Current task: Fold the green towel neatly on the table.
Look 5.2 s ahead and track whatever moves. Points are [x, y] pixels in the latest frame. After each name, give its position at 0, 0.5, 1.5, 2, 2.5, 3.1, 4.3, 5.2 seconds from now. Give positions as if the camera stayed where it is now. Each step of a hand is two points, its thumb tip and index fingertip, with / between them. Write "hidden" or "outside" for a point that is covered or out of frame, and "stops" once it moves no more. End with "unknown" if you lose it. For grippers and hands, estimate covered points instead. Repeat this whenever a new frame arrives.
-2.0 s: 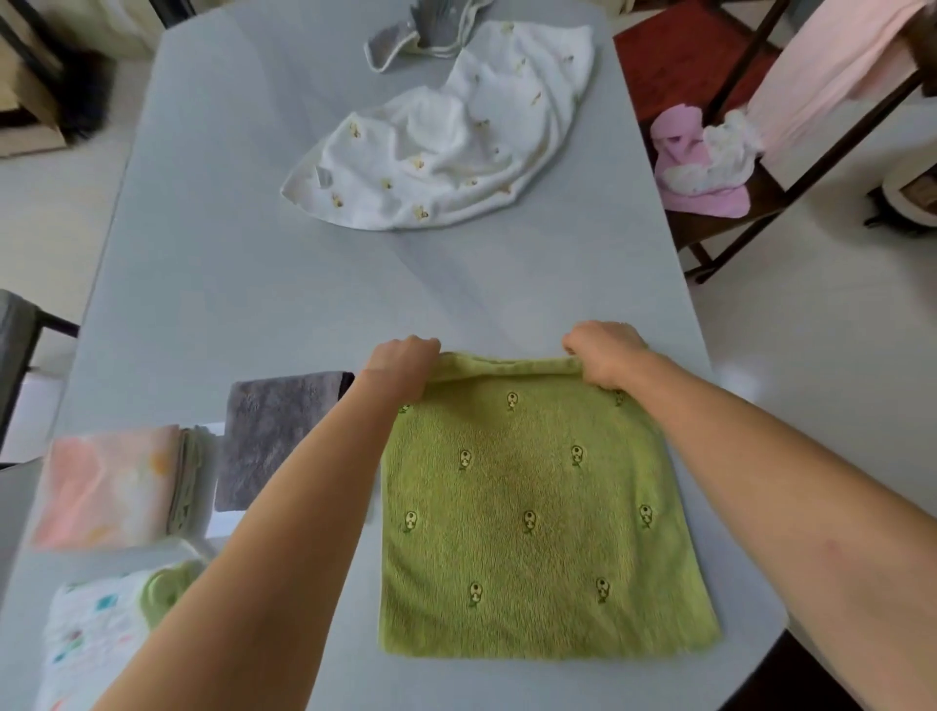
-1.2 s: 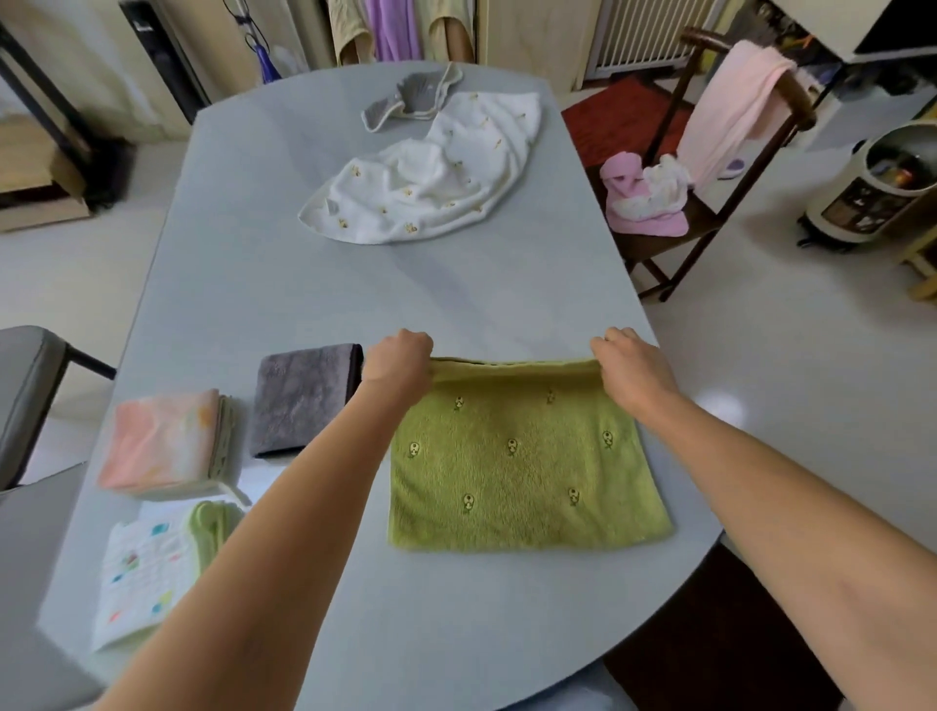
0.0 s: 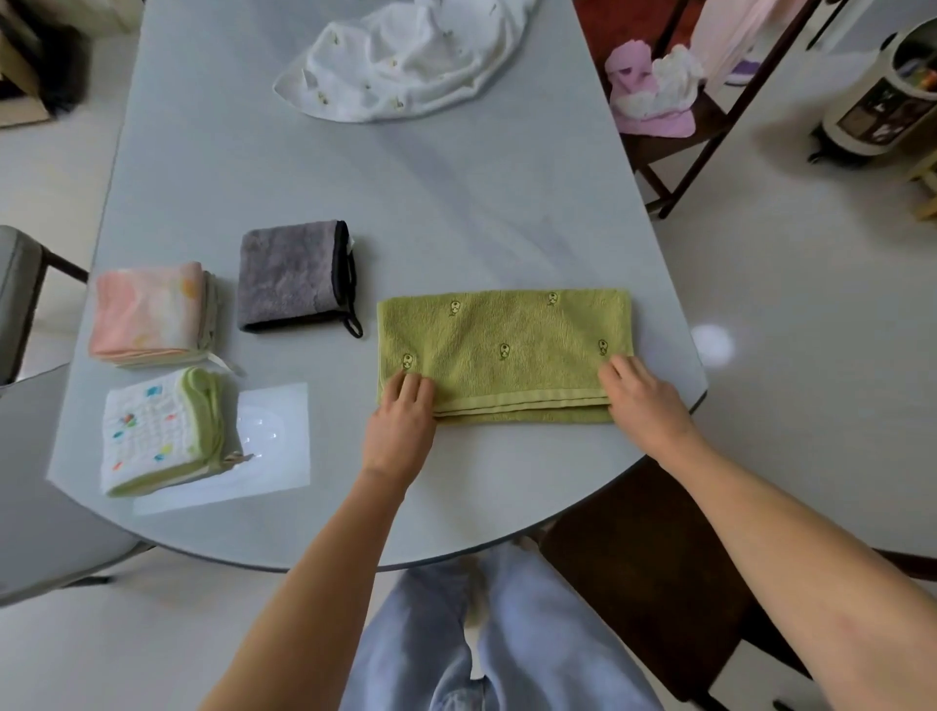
green embroidered towel: [507, 353] [509, 361] [504, 363] [536, 366] [518, 366] [512, 364] [513, 369] [539, 364]
left hand: [415, 428]/[423, 408] [422, 439]/[422, 418] [566, 357]/[550, 309] [532, 326]/[510, 296] [393, 297]/[385, 313] [379, 327]/[382, 317] [525, 416]/[508, 309] [555, 405]/[535, 311]
right hand: [633, 410]/[615, 387] [635, 428]/[611, 400] [623, 301]/[626, 318] [577, 332]/[598, 310] [475, 344]/[492, 310] [468, 349]/[483, 313] [593, 359]/[633, 357] [615, 327]/[634, 319]

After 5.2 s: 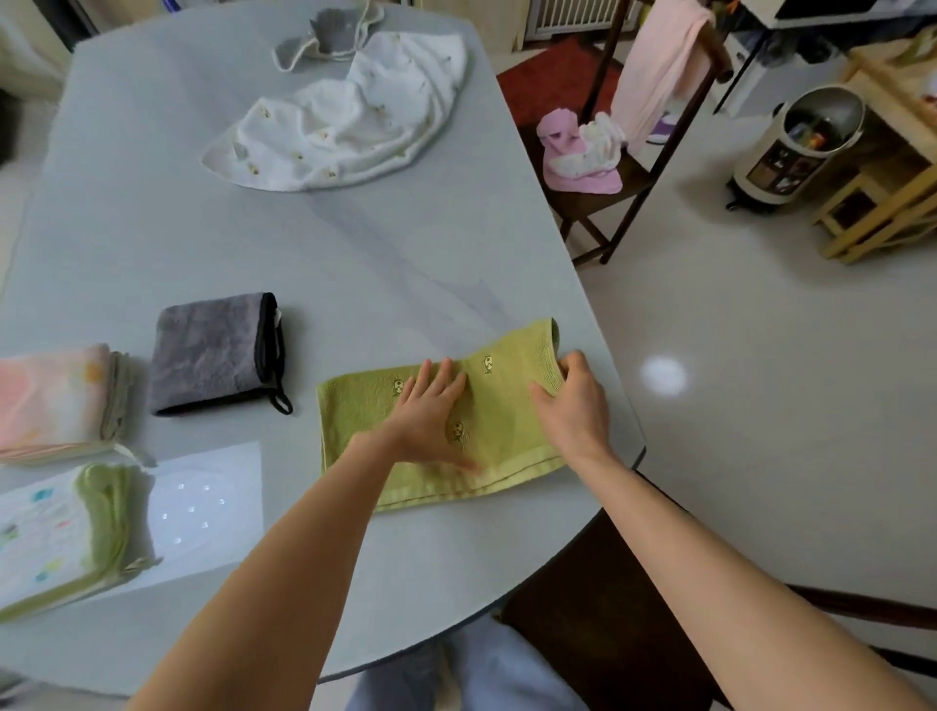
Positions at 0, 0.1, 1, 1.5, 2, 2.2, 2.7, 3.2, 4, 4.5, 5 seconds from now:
green embroidered towel: [461, 425] [448, 430] [345, 449] [363, 450] [376, 427] [372, 418] [368, 412] [362, 443] [362, 444] [383, 448] [340, 463]
left hand: [481, 468]/[457, 367] [445, 388]/[427, 368] [317, 398]/[309, 417] [323, 406]/[313, 401] [327, 390]/[307, 379] [317, 384]/[299, 347] [378, 412]/[370, 367] [377, 543]/[375, 461] [369, 447]/[357, 393] [347, 453]/[325, 416] [298, 441]/[296, 462]
right hand: [533, 382]/[552, 372] [510, 375]/[526, 361] [380, 421]/[359, 395] [396, 388]/[386, 374] [394, 361]/[410, 355] [398, 362]/[407, 344] [417, 491]/[418, 421] [434, 507]/[417, 442] [385, 439]/[408, 391] [402, 479]/[383, 436] [367, 421]/[406, 407]

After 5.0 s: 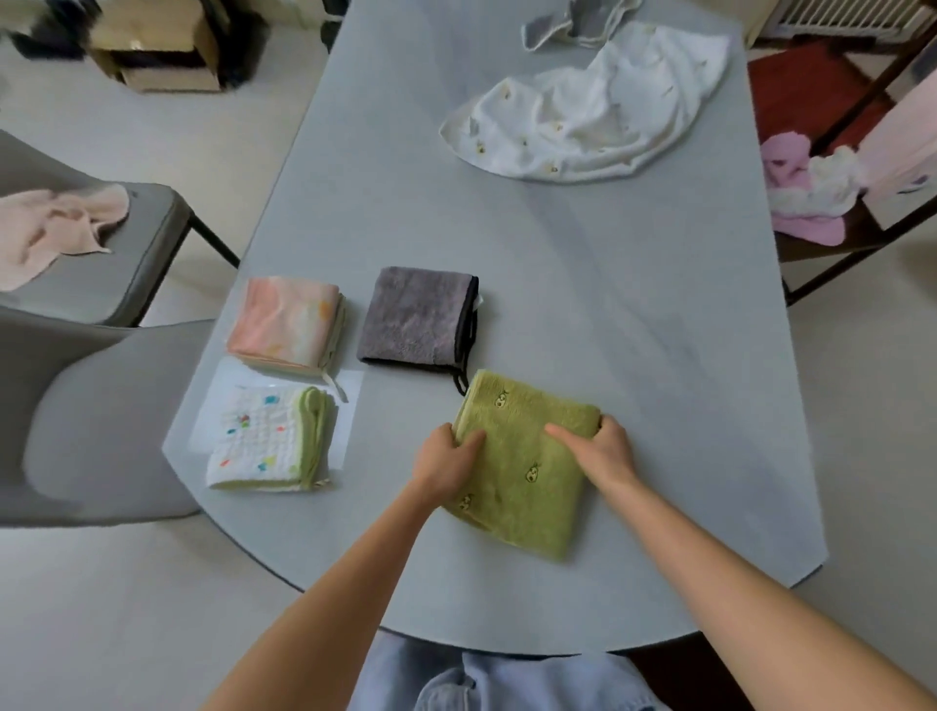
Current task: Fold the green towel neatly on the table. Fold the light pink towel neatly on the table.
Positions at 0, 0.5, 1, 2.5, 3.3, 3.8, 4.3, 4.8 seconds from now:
green embroidered towel: [515, 462] [439, 461] outside stops
left hand: [482, 428]/[469, 443] [376, 439]/[363, 461] [317, 439]/[315, 441] outside outside outside outside outside
right hand: [543, 429]/[576, 425] [450, 418]/[475, 407] [400, 389]/[401, 385] outside outside outside outside outside

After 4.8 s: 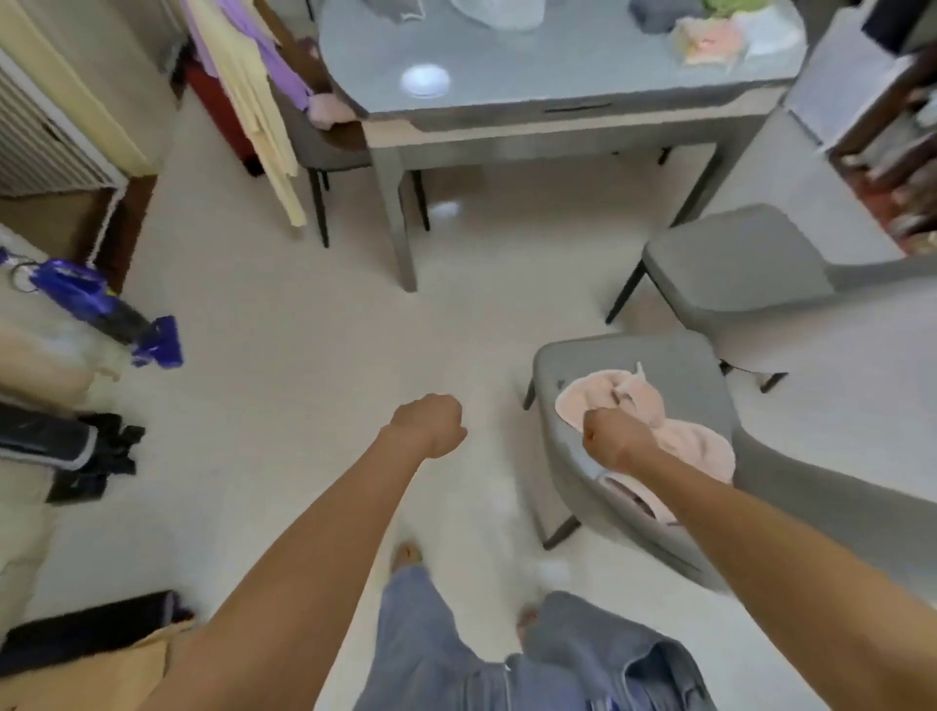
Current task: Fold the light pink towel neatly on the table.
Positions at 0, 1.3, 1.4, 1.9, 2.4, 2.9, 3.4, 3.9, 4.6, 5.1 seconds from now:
light pink towel: [615, 403] [640, 432] [639, 429] [660, 399] [612, 211] [550, 75] [560, 40] [556, 25] [548, 106] [546, 113]
left hand: [460, 422]/[449, 423] [618, 393]/[658, 387] [616, 397]/[664, 391] [676, 327]/[668, 326] [625, 123]/[610, 131] [516, 2]/[519, 15] outside [522, 9]/[539, 14] [506, 53]/[502, 62] [506, 60]/[500, 61]
right hand: [593, 432]/[591, 440] [642, 423]/[634, 430] [639, 418]/[630, 419] [682, 348]/[689, 351] [663, 157]/[659, 170] [565, 22]/[569, 28] outside outside/[571, 5] [588, 40]/[585, 49] [589, 50]/[593, 52]

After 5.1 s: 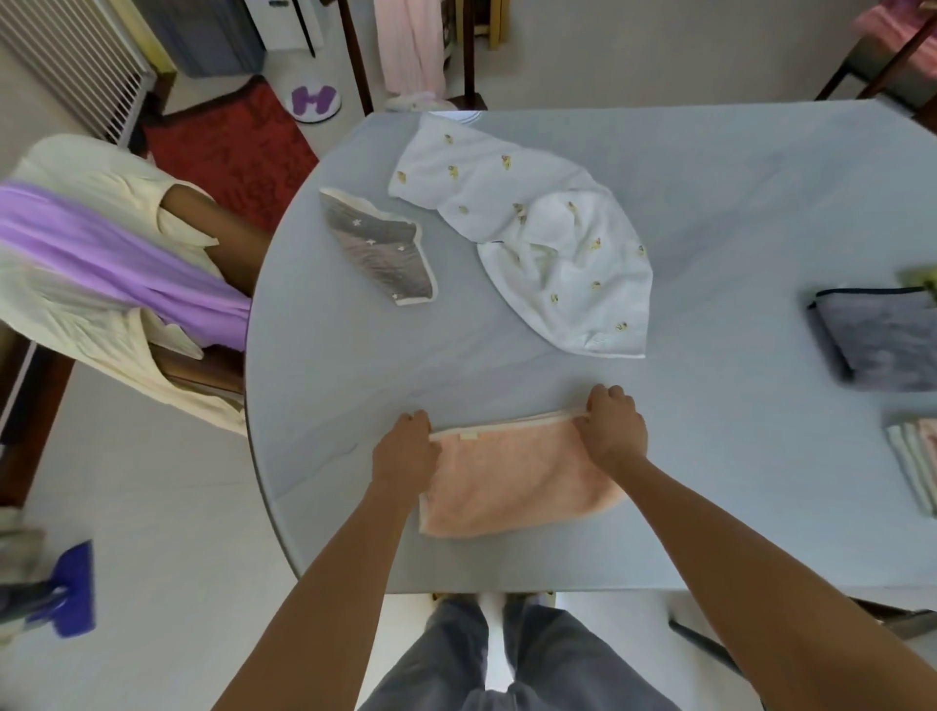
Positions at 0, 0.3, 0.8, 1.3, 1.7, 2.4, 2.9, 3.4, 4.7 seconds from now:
light pink towel: [515, 475] [518, 471] [512, 460] [508, 454] [511, 462] [513, 457] [522, 456] [510, 465] [564, 456]
left hand: [434, 437]/[424, 427] [448, 439]/[434, 437] [423, 424]/[425, 432] [420, 434]/[420, 455] [414, 436]/[399, 437] [419, 412]/[405, 419] [433, 427]/[413, 431] [430, 420]/[424, 436] [537, 438]/[521, 399]
right hand: [589, 414]/[595, 404] [582, 419]/[596, 427] [597, 424]/[603, 426] [617, 440]/[603, 439] [627, 435]/[625, 443] [626, 443]/[619, 442] [488, 462]/[491, 422] [536, 475]/[541, 430] [589, 429]/[592, 431]

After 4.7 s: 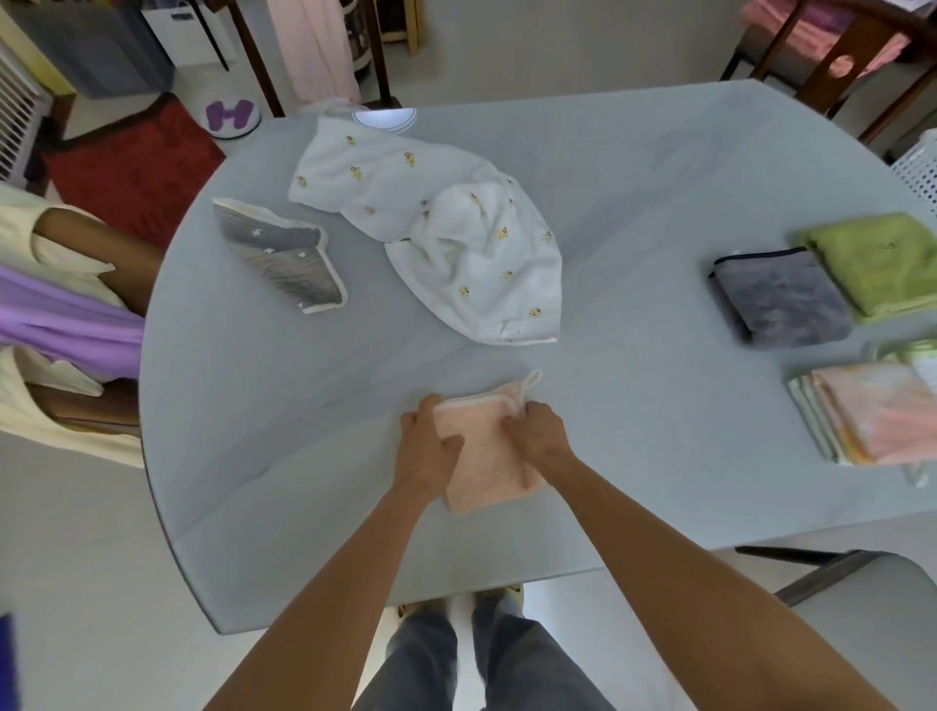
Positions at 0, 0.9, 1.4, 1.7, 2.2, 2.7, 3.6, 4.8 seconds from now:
light pink towel: [486, 447] [511, 386] [585, 396] [565, 395] [540, 398] [675, 403] outside outside
left hand: [455, 433]/[437, 394] [468, 344]/[479, 336] [544, 402]/[551, 346] [515, 379]/[551, 368] [520, 413]/[519, 357] [594, 351]/[593, 360] [859, 364]/[827, 375] [908, 407]/[855, 367]
right hand: [509, 417]/[515, 419] [578, 323]/[577, 346] [633, 347]/[635, 349] [631, 349]/[620, 368] [599, 307]/[596, 318] [712, 330]/[725, 362] outside outside/[928, 351]

